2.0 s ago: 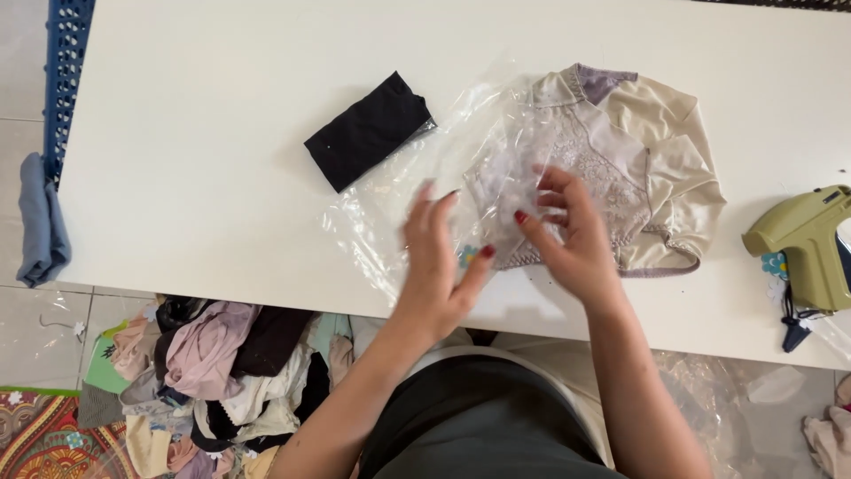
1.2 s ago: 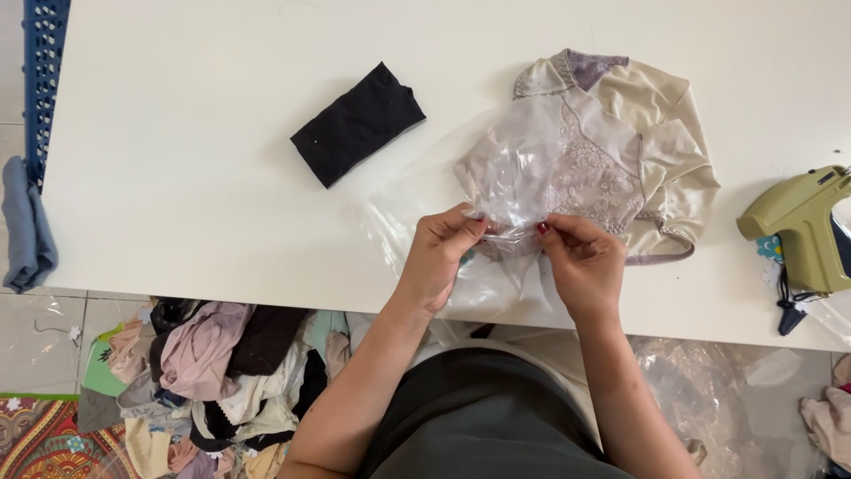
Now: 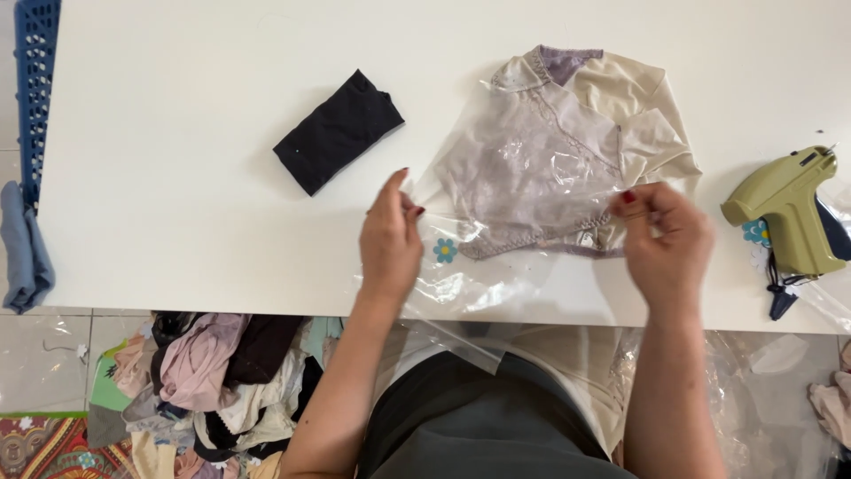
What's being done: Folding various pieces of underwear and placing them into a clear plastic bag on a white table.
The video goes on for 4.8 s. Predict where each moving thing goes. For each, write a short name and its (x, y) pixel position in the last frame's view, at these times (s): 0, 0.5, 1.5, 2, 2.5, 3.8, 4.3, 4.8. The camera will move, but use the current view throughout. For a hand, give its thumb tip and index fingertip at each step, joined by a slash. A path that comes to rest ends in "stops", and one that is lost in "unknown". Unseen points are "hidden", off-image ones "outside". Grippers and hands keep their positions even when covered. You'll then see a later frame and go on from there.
clear plastic bag: (492, 224) (482, 221) (528, 187) (588, 232) (585, 231) (444, 221) (444, 220) (394, 187)
beige lace underwear: (574, 154) (574, 154) (574, 154) (574, 154) (574, 154) (570, 156) (570, 154) (593, 131)
folded black underwear: (338, 133) (338, 133) (338, 133) (338, 133) (338, 133) (338, 133) (338, 133) (304, 100)
left hand: (416, 209)/(405, 173) (486, 201)/(467, 143) (427, 124)/(415, 128) (490, 227)/(489, 184) (477, 247)/(460, 212) (308, 161)/(292, 144) (351, 186)/(312, 157) (342, 177)/(324, 144)
right hand: (628, 192)/(614, 203) (624, 182)/(614, 194) (603, 157)/(618, 133) (498, 207)/(505, 159) (493, 187)/(508, 145) (602, 229)/(630, 183) (591, 203)/(628, 168) (680, 152)/(683, 135)

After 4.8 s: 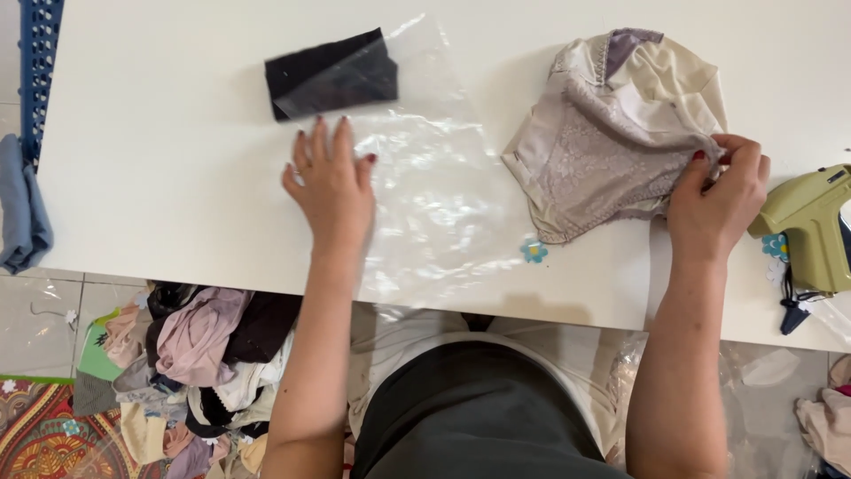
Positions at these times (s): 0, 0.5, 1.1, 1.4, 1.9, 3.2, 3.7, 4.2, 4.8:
clear plastic bag: (419, 173) (375, 161) stops
beige lace underwear: (622, 133) (630, 135) (632, 178) (620, 207) (626, 215) (585, 237) (723, 232) (729, 63) (586, 132)
left hand: (362, 160)/(347, 124) (502, 220)/(541, 203) (566, 268)/(571, 246) (524, 262)/(563, 190) (515, 277)/(572, 223) (432, 187)/(477, 147) (481, 152)/(528, 157) (499, 53)/(515, 39) (450, 204)/(463, 206)
right hand: (709, 161)/(714, 144) (596, 243)/(598, 212) (573, 275)/(569, 252) (608, 306)/(604, 295) (583, 305)/(582, 276) (713, 317)/(738, 302) unknown

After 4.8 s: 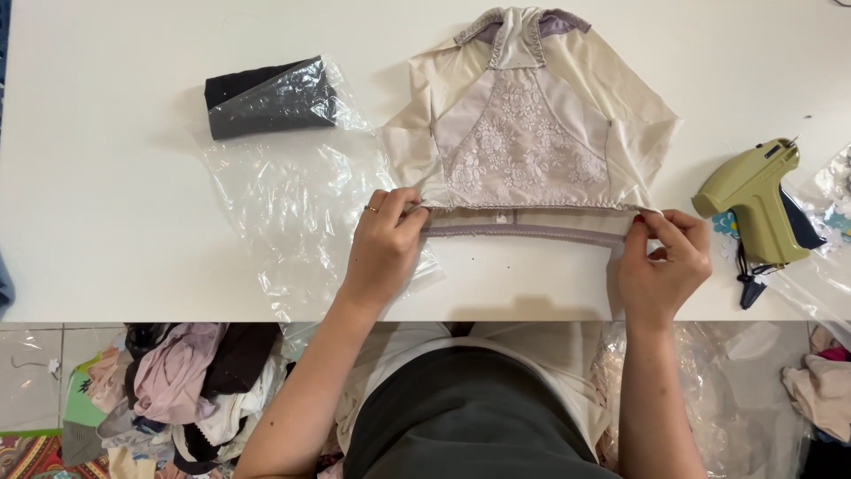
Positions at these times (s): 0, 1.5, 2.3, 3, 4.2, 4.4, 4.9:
beige lace underwear: (529, 133) (553, 170) (562, 173) (559, 173) (552, 169) (550, 169) (523, 166)
left hand: (407, 215)/(420, 215) (406, 172)/(422, 179) (475, 150)/(518, 132) (503, 164)/(515, 159) (479, 192)/(470, 159) (476, 192)/(470, 161) (499, 190)/(496, 164)
right hand: (644, 222)/(639, 214) (497, 294)/(499, 294) (511, 288)/(521, 290) (515, 279)/(530, 272) (643, 231)/(651, 220) (643, 217)/(642, 208) (518, 252)/(510, 243)

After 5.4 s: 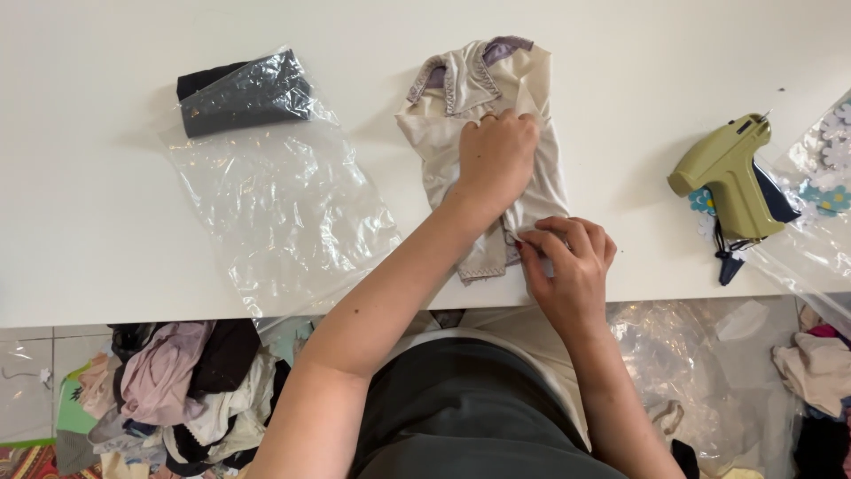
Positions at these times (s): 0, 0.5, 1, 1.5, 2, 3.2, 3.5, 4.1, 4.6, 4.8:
beige lace underwear: (495, 153) (488, 151) (489, 153) (489, 153) (489, 154) (493, 184) (496, 174) (497, 163) stops
left hand: (529, 147)/(520, 148) (455, 147)/(453, 132) (469, 193)/(484, 195) (470, 156)/(484, 168) (461, 163)/(477, 165) (470, 284)/(511, 257) (469, 247)/(490, 204) (453, 209)/(440, 170) (478, 224)/(470, 185) (480, 240)/(479, 197)
right hand: (526, 242)/(528, 237) (513, 257)/(513, 242) (557, 218)/(554, 217) (544, 222)/(542, 222) (498, 259)/(510, 235) (558, 286)/(534, 273) (571, 241)/(544, 213) (551, 210)/(569, 190) (560, 207)/(579, 219) (562, 216)/(580, 197)

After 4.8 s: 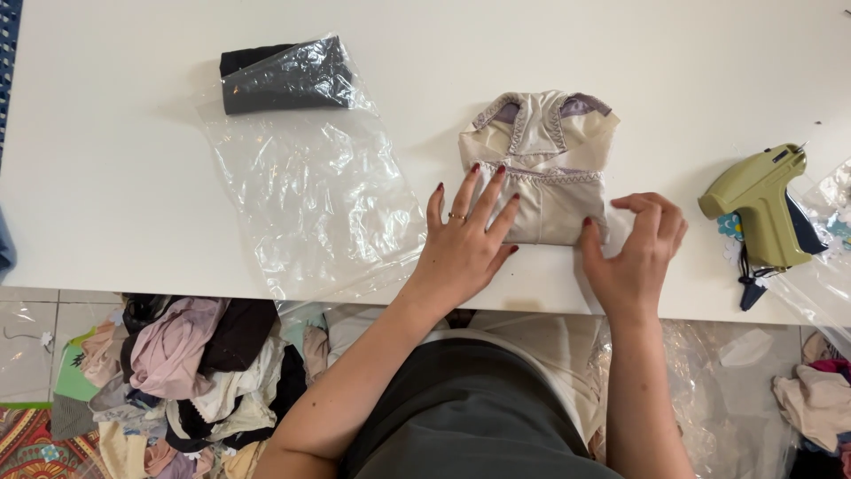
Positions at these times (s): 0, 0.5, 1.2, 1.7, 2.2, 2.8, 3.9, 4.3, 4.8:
beige lace underwear: (537, 170) (538, 168) (556, 223) (556, 225) (551, 225) (543, 219) stops
left hand: (511, 242)/(514, 200) (484, 225)/(506, 206) (493, 223)/(496, 199) (507, 185)/(502, 152) (525, 202)/(523, 162) (552, 267)/(543, 203) (564, 273)/(541, 201) (551, 267)/(533, 204) (408, 239)/(398, 210)
right hand: (594, 226)/(615, 209) (582, 239)/(568, 207) (617, 254)/(612, 248) (605, 217)/(618, 200) (610, 218)/(645, 180) (545, 229)/(565, 188) (539, 236)/(563, 187) (537, 237)/(561, 191) (586, 231)/(636, 192)

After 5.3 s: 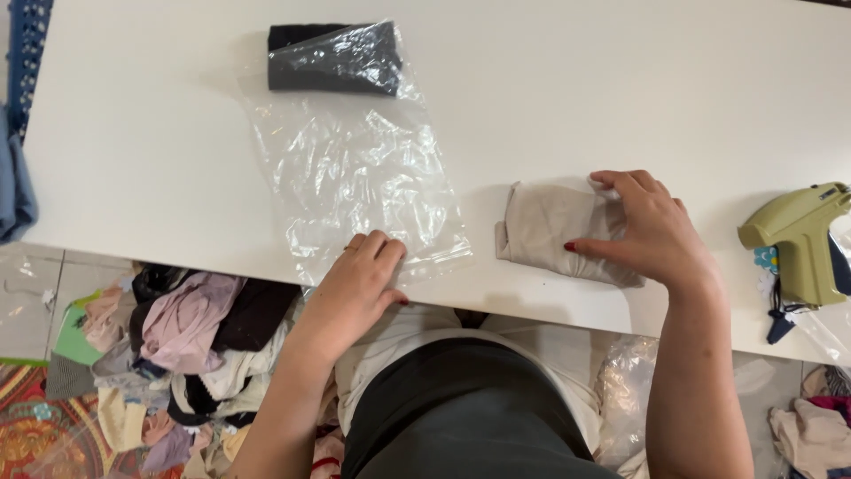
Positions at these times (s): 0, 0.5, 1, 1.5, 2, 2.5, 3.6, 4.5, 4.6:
clear plastic bag: (356, 160) (351, 160) (373, 171) (354, 171) (392, 172) (399, 162) (422, 169) (504, 147) (537, 146)
beige lace underwear: (574, 233) (590, 255) (640, 252) (597, 274) (500, 296) (506, 295) (531, 294) (530, 205) (548, 210)
left hand: (403, 295)/(399, 268) (405, 256)/(423, 250) (457, 253)/(467, 256) (445, 252)/(443, 253) (479, 256)/(485, 262) (446, 199)/(458, 194) (482, 248)/(525, 217) (526, 262)/(566, 242) (485, 256)/(517, 224)
right hand: (576, 245)/(594, 184) (599, 264)/(609, 262) (647, 263)/(641, 243) (607, 306)/(592, 271) (503, 318)/(486, 300) (518, 320)/(504, 294) (533, 291)/(520, 261) (537, 230)/(544, 193) (552, 223)/(558, 195)

